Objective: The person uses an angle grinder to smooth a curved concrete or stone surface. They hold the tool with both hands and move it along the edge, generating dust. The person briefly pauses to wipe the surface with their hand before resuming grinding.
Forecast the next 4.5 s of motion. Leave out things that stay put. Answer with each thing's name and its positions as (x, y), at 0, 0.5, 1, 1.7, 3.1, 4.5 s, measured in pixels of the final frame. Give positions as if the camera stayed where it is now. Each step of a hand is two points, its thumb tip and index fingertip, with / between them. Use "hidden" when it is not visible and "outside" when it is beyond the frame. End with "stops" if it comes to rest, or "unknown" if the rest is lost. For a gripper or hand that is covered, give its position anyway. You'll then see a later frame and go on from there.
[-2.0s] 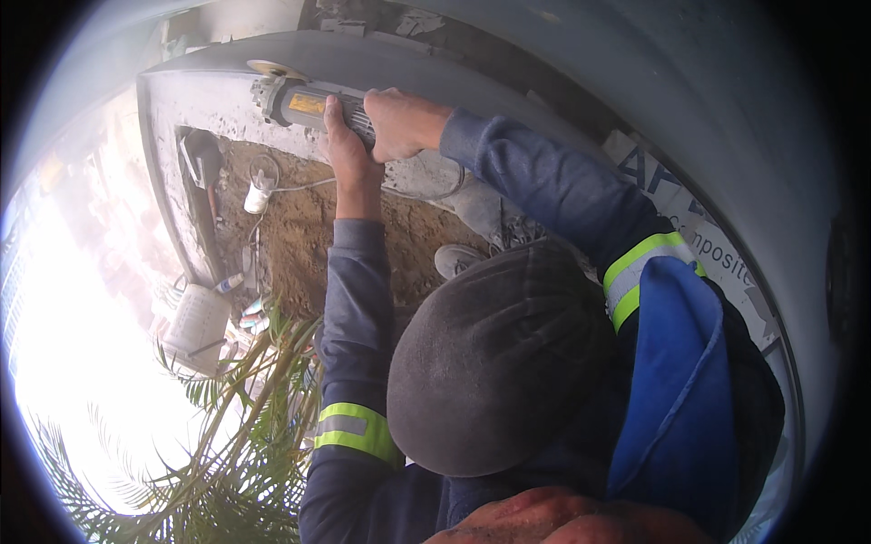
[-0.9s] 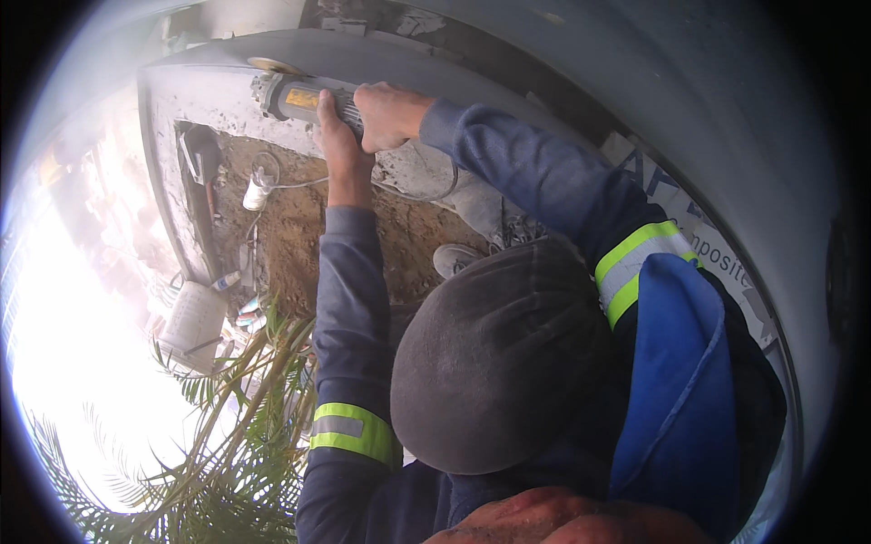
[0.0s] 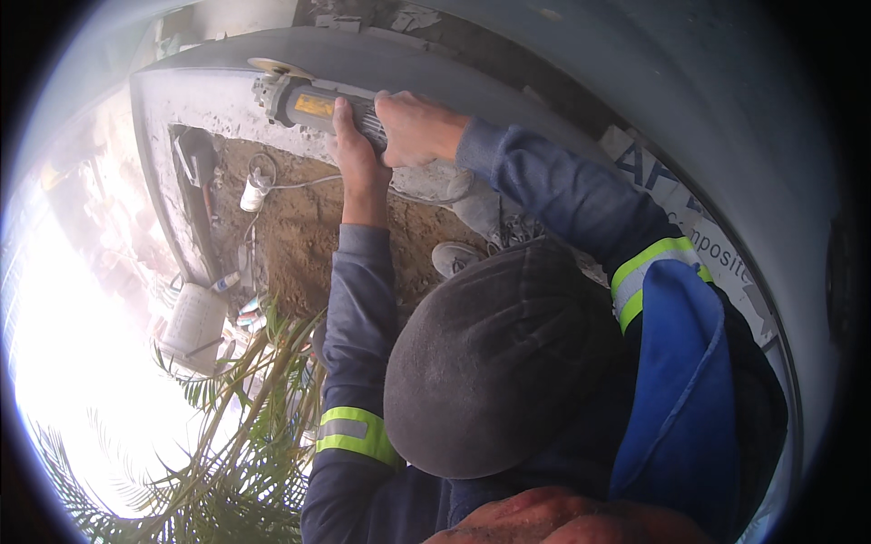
left hand: (337, 101)/(358, 94) (320, 96)/(343, 89) (354, 109)/(374, 103) (324, 100)/(346, 91) (326, 101)/(349, 92) (340, 104)/(365, 97)
right hand: (398, 152)/(397, 124) (379, 146)/(381, 121) (415, 162)/(415, 128) (384, 148)/(385, 120) (387, 149)/(388, 121) (403, 151)/(402, 125)

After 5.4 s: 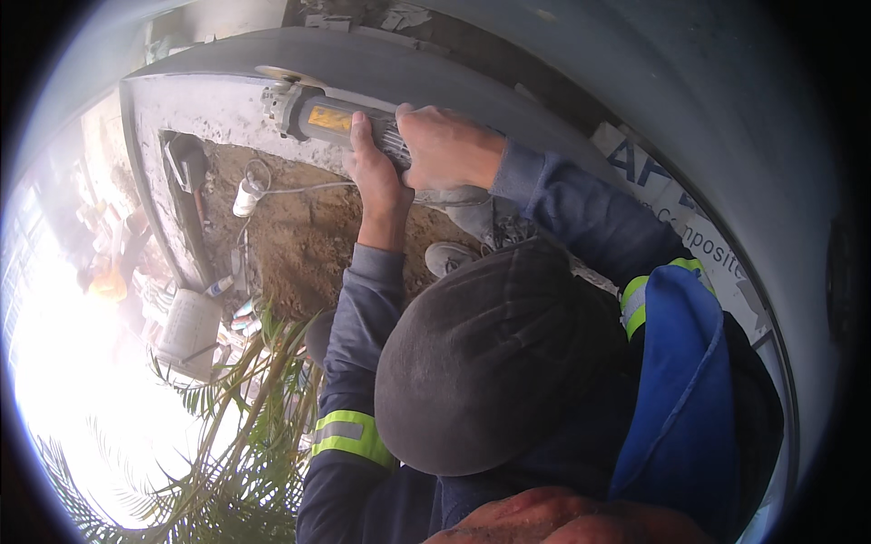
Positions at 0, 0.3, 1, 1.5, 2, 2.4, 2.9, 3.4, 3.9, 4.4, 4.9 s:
gray angle grinder with yellow label: (333, 121) (323, 117) (319, 112) (337, 119) (313, 110) (341, 121) (329, 114) (316, 112) (353, 123) (329, 114) (349, 122)
left hand: (352, 118)/(378, 106) (341, 109)/(364, 102) (335, 109)/(359, 98) (356, 113)/(377, 104) (331, 103)/(353, 96) (362, 115)/(378, 106) (350, 109)/(367, 102) (334, 106)/(357, 97) (380, 120)/(391, 111) (348, 109)/(367, 101) (371, 119)/(385, 109)
right hand: (421, 172)/(419, 135) (406, 160)/(403, 130) (399, 160)/(399, 128) (421, 165)/(419, 132) (388, 153)/(389, 129) (424, 170)/(424, 134) (410, 159)/(409, 130) (397, 156)/(397, 124) (434, 177)/(439, 139) (409, 158)/(409, 130) (434, 174)/(434, 139)

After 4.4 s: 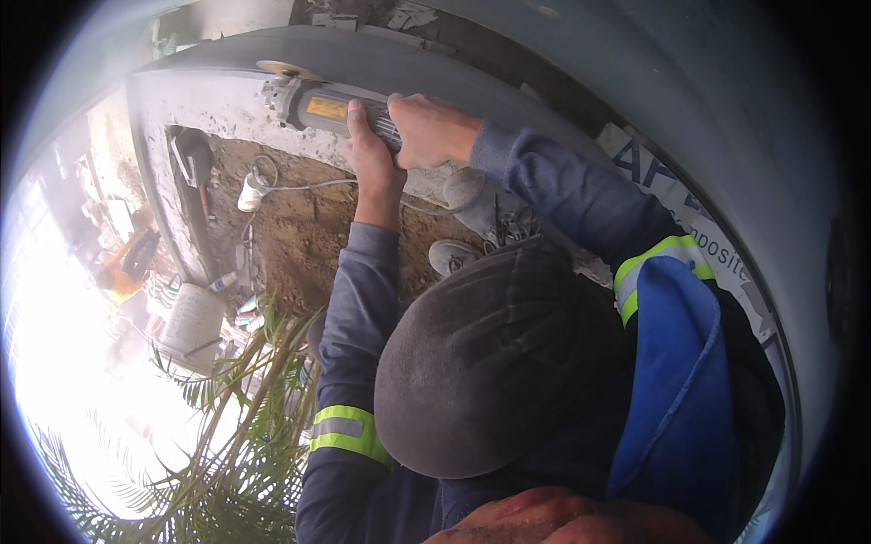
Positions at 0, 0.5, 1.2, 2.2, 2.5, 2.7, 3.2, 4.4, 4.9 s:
gray angle grinder with yellow label: (331, 110) (350, 118) (338, 113) (353, 119) (339, 114) (331, 111) (343, 113) (353, 117) (351, 115)
left hand: (350, 105)/(369, 98) (372, 114)/(387, 105) (357, 107)/(374, 101) (376, 116)/(392, 108) (357, 110)/(378, 101) (349, 105)/(371, 98) (361, 110)/(379, 99) (381, 113)/(386, 105) (377, 110)/(382, 103)
right hand: (410, 153)/(410, 125) (435, 169)/(435, 134) (418, 156)/(416, 127) (436, 171)/(434, 132) (419, 160)/(417, 130) (409, 156)/(409, 125) (424, 164)/(424, 129) (438, 169)/(437, 134) (433, 163)/(433, 130)

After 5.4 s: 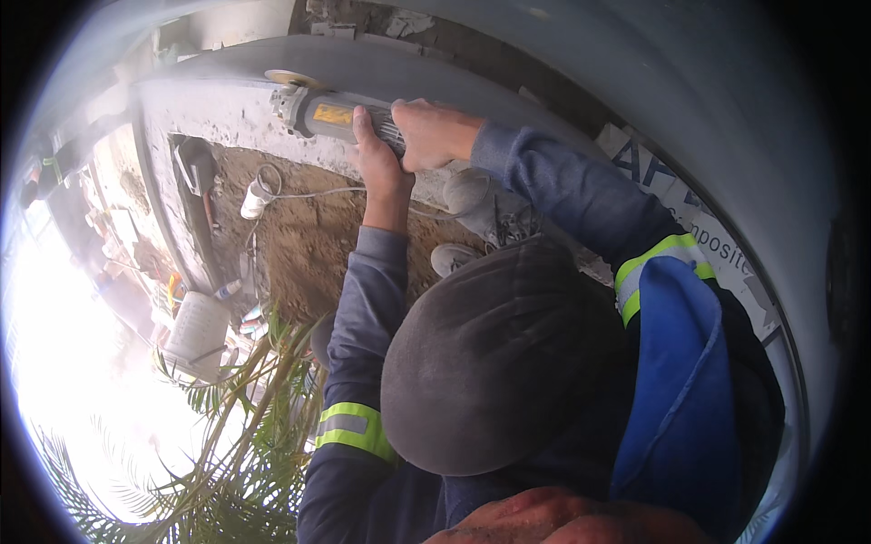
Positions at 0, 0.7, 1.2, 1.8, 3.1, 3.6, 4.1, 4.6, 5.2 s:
gray angle grinder with yellow label: (338, 117) (376, 128) (348, 119) (380, 123) (367, 130) (364, 123) (346, 121) (380, 130) (351, 123)
left hand: (354, 112)/(375, 103) (400, 122)/(403, 116) (372, 114)/(382, 108) (401, 119)/(399, 113) (390, 125)/(393, 118) (388, 119)/(397, 113) (362, 114)/(383, 106) (407, 128)/(411, 119) (367, 118)/(388, 109)
right hand: (414, 158)/(418, 137) (456, 180)/(456, 142) (425, 165)/(425, 133) (448, 173)/(450, 134) (445, 181)/(443, 141) (444, 172)/(440, 136) (422, 168)/(421, 134) (460, 184)/(459, 144) (426, 170)/(425, 134)

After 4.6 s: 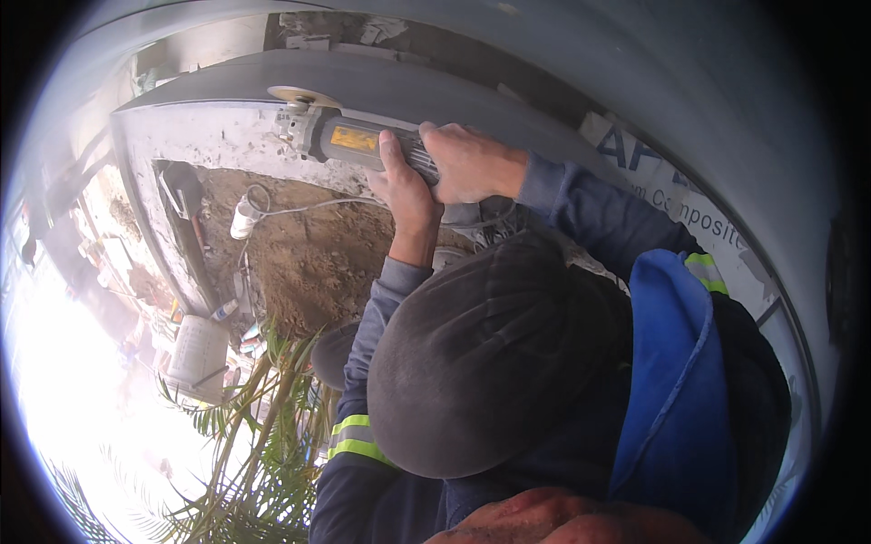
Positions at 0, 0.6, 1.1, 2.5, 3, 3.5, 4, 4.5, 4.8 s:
gray angle grinder with yellow label: (358, 141) (329, 136) (359, 144) (360, 141) (353, 140) (340, 136) (358, 140) (356, 140) (343, 137)
left hand: (385, 137)/(388, 128) (344, 130)/(365, 119) (378, 139)/(393, 128) (388, 136)/(389, 128) (371, 135)/(390, 126) (359, 128)/(373, 121) (383, 135)/(389, 127) (374, 135)/(393, 126) (365, 130)/(379, 123)
right hand: (442, 188)/(438, 148) (408, 177)/(404, 141) (444, 194)/(439, 149) (446, 188)/(441, 148) (437, 183)/(432, 145) (420, 176)/(415, 143) (442, 188)/(438, 147) (439, 183)/(434, 145) (425, 180)/(421, 144)

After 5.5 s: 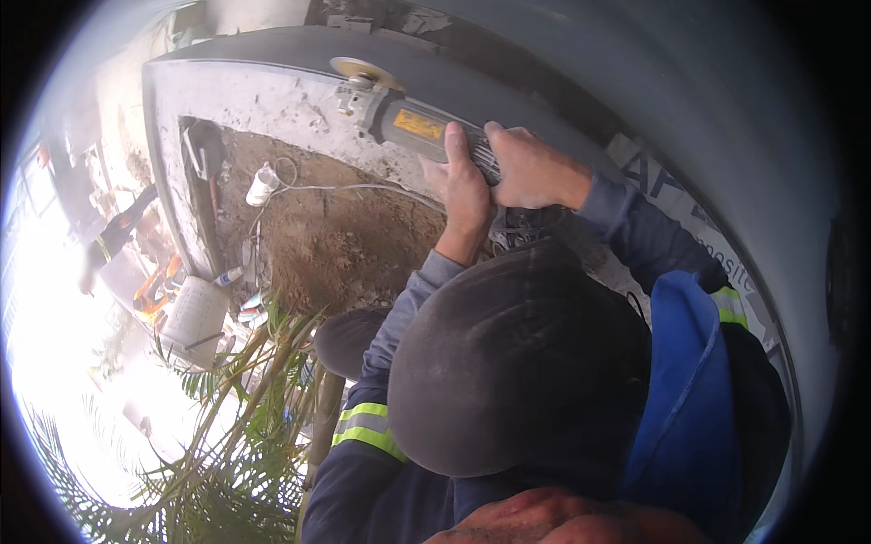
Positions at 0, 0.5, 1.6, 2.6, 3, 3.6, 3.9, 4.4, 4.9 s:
gray angle grinder with yellow label: (421, 132) (401, 121) (414, 128) (418, 129) (416, 126) (396, 120) (413, 126) (409, 128) (403, 126)
left hand: (451, 129)/(445, 123) (426, 117)/(421, 111) (443, 127)/(441, 122) (442, 128)/(442, 123) (443, 123)/(434, 118) (421, 116)/(416, 112) (438, 124)/(433, 119) (440, 127)/(435, 121) (433, 123)/(429, 119)
right hand: (496, 188)/(498, 149) (478, 169)/(477, 139) (492, 186)/(492, 147) (496, 191)/(495, 149) (487, 182)/(491, 144) (464, 174)/(470, 139) (485, 185)/(487, 147) (481, 189)/(483, 142) (475, 182)/(477, 143)

